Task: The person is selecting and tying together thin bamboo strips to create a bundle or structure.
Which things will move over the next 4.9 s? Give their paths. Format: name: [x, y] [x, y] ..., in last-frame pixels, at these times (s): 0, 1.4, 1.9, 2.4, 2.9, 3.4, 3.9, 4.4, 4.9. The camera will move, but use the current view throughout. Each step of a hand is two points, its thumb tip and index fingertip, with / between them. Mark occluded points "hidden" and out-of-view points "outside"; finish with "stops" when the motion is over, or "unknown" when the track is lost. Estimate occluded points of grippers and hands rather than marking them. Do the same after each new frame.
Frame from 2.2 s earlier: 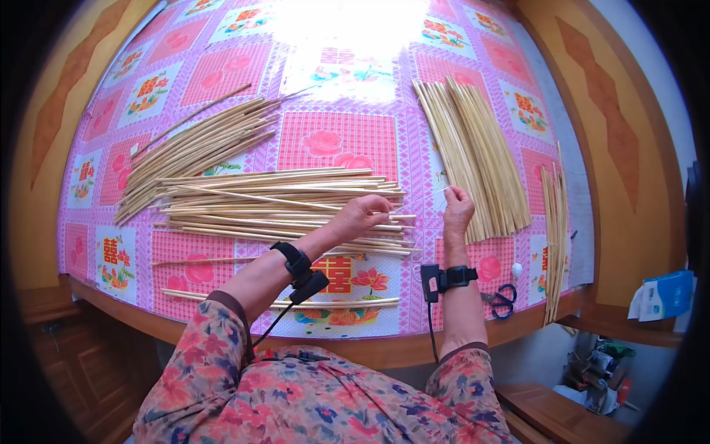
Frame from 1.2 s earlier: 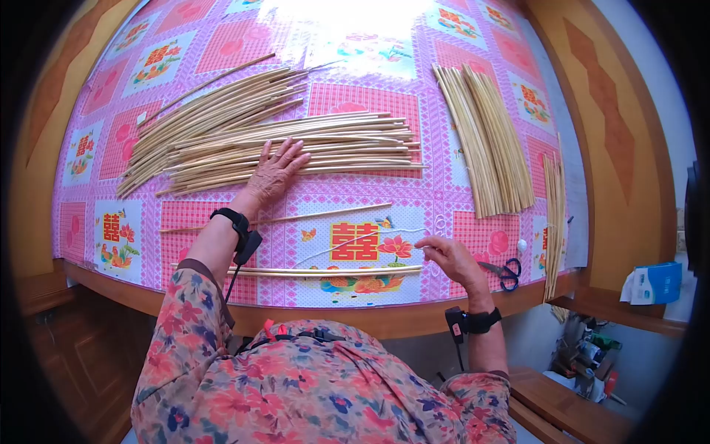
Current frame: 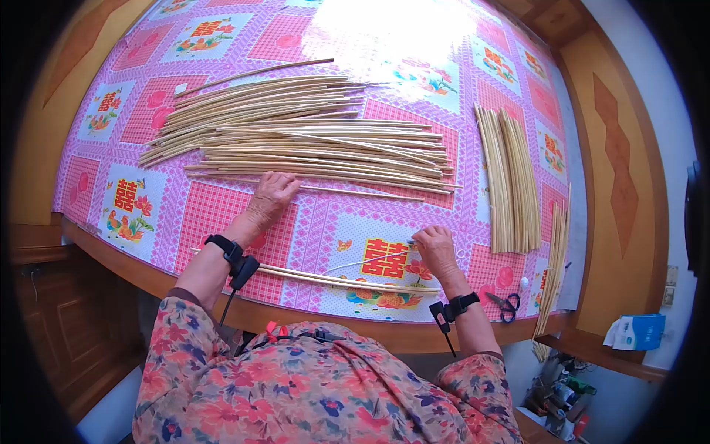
white string: [397, 254] [367, 264] stops
pair of bamboo strips: hidden [303, 203] [312, 209] [301, 209] [288, 216] [294, 225] [318, 241] [324, 243] [293, 237]
left hand: [291, 191]/[296, 183] [285, 195]/[293, 197] [290, 197]/[298, 199] [285, 202]/[292, 201] [276, 213]/[287, 204] [267, 219]/[275, 215] [258, 235]/[265, 227] [255, 229]/[263, 225] [267, 230]/[275, 228]
right hand: [421, 238]/[418, 235] [376, 184]/[372, 178] [373, 179]/[373, 178] [353, 210]/[355, 205] [338, 224]/[337, 219] [332, 228]/[333, 217] [401, 234]/[387, 225] [392, 246]/[378, 239] [397, 246]/[390, 242]

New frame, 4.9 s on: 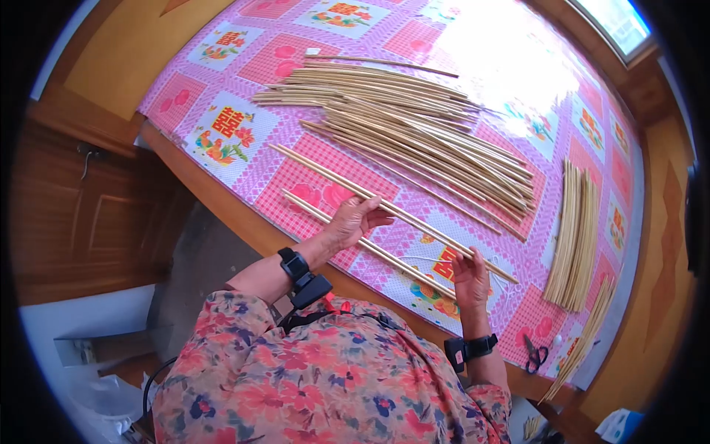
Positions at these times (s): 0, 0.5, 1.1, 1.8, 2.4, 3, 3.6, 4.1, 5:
pair of bamboo strips: [394, 210] [391, 208] [396, 206] [398, 204] [418, 213] [416, 213] [404, 197] [403, 205] [419, 195]
left hand: [376, 194]/[383, 195] [381, 198]/[391, 199] [359, 178]/[373, 180] [367, 178]/[376, 182] [341, 164]/[353, 162] [344, 162]/[352, 164] [375, 171]/[388, 173] [389, 189]/[402, 190] [398, 182]/[412, 176]
right hand: [477, 253]/[471, 247] [479, 258]/[473, 251] [492, 261]/[486, 254] [488, 259]/[483, 255] [482, 249]/[476, 240] [478, 250]/[471, 239] [425, 213]/[430, 205] [435, 215]/[440, 213] [500, 225]/[496, 219]

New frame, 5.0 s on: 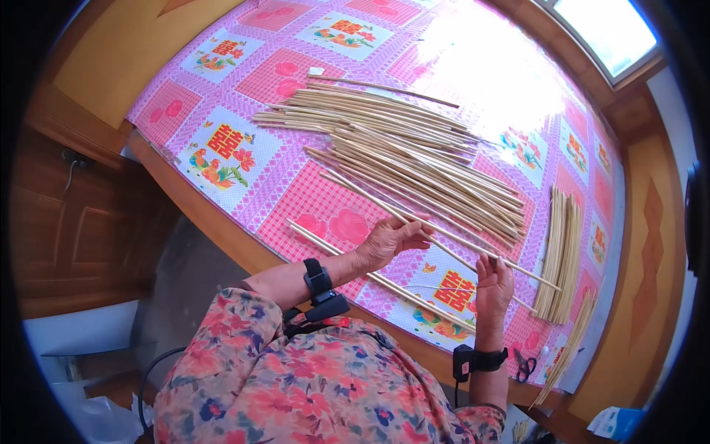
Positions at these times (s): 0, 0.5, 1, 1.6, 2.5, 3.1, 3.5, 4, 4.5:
pair of bamboo strips: [433, 233] [433, 236] [426, 231] [442, 252] [437, 248] [418, 237] [414, 232] [426, 237] [435, 243]
left hand: [417, 223]/[429, 216] [412, 218]/[420, 214] [380, 202]/[387, 196] [378, 208]/[385, 206] [380, 206]/[387, 204] [388, 210]/[397, 209] [388, 206]/[398, 204] [380, 195]/[390, 197] [383, 204]/[390, 204]
right hand: [503, 259]/[499, 253] [484, 262]/[480, 260] [467, 271]/[452, 270] [493, 277]/[487, 268] [493, 274]/[485, 272] [495, 281]/[488, 280] [490, 282]/[483, 282] [489, 278]/[483, 275] [491, 273]/[484, 270]

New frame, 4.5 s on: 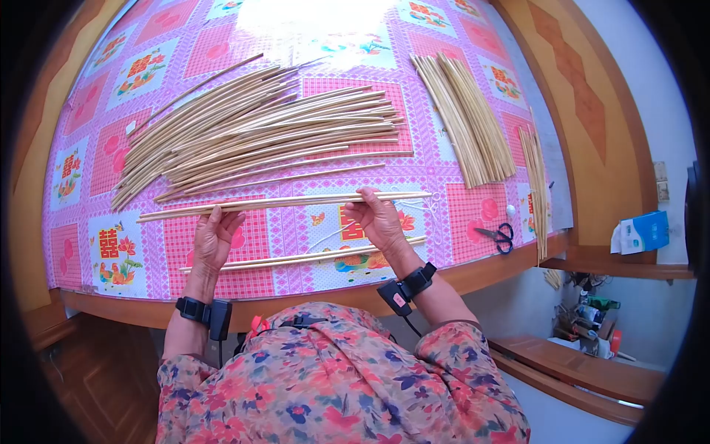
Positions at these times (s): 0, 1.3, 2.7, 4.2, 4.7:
pair of bamboo strips: [284, 202] [245, 208] [283, 191] [275, 196] [255, 207]
left hand: [216, 206]/[221, 201] [182, 205]/[195, 190] [207, 208]/[213, 202] [225, 198]/[233, 193] [242, 200]/[252, 191]
right hand: [368, 187]/[359, 188] [333, 217]/[330, 218] [350, 182]/[353, 166] [353, 173]/[349, 159] [317, 154]/[321, 155]

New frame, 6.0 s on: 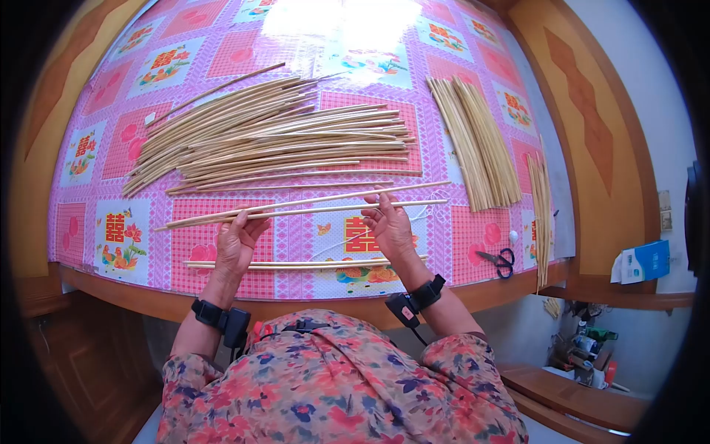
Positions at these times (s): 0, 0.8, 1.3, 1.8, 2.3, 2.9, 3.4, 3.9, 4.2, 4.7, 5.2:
pair of bamboo strips: [305, 206] [284, 210] [278, 213] [281, 211] [292, 208] [311, 207] [297, 211] [292, 210] [294, 211] [305, 213] [308, 216]
right hand: [385, 193]/[376, 187] [401, 199]/[387, 201] [399, 199]/[388, 201] [402, 199]/[391, 199] [395, 192]/[387, 192] [382, 197]/[377, 197] [396, 203]/[389, 200] [399, 203]/[395, 202] [397, 203]/[392, 201] [397, 207]/[392, 206] [395, 209]/[388, 207]

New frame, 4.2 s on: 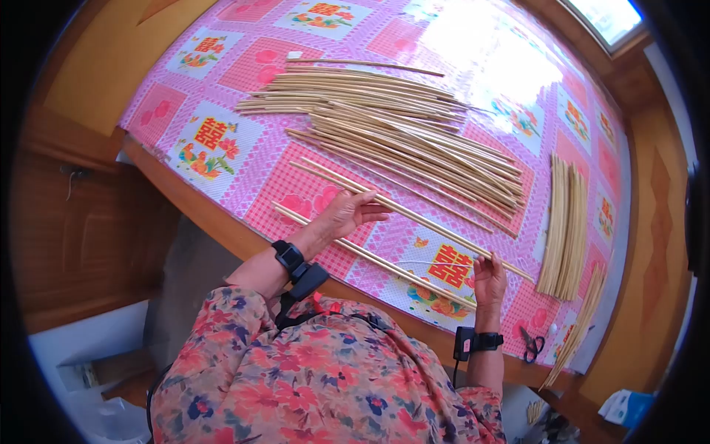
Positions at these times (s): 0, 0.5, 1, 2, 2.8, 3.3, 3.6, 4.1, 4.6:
pair of bamboo strips: [414, 215] [422, 223] [424, 227] [398, 229] [395, 253] [385, 254] [388, 256] [401, 262] [397, 260]
left hand: [372, 189]/[379, 190] [375, 191]/[383, 192] [371, 190]/[379, 192] [363, 200]/[371, 204] [366, 257]/[371, 252] [362, 264]/[381, 255] [362, 258]/[381, 248] stops
right hand: [496, 254]/[492, 250] [493, 257]/[489, 254] [491, 258]/[486, 253] [417, 247]/[419, 231] [411, 262]/[408, 251] [399, 262]/[399, 251] stops

